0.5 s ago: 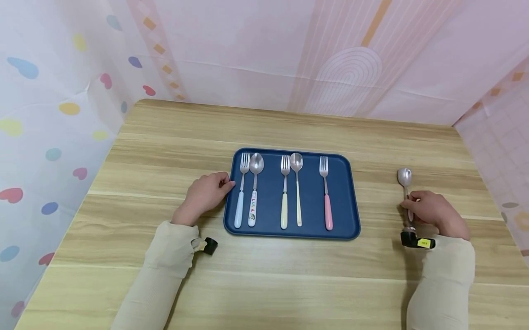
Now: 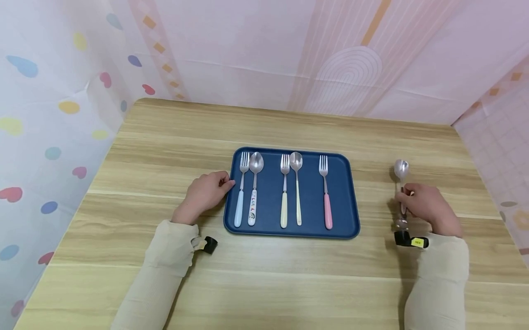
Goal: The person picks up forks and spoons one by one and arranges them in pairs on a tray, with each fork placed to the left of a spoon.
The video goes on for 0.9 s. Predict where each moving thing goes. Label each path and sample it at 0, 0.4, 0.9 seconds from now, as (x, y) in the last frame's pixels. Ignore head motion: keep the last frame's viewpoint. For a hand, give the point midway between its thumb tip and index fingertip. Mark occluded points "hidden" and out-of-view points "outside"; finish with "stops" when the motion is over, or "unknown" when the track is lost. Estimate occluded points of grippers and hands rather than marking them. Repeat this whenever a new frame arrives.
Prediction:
all-metal spoon: (402, 192) (385, 186) hidden
right hand: (387, 199) (372, 192) unknown

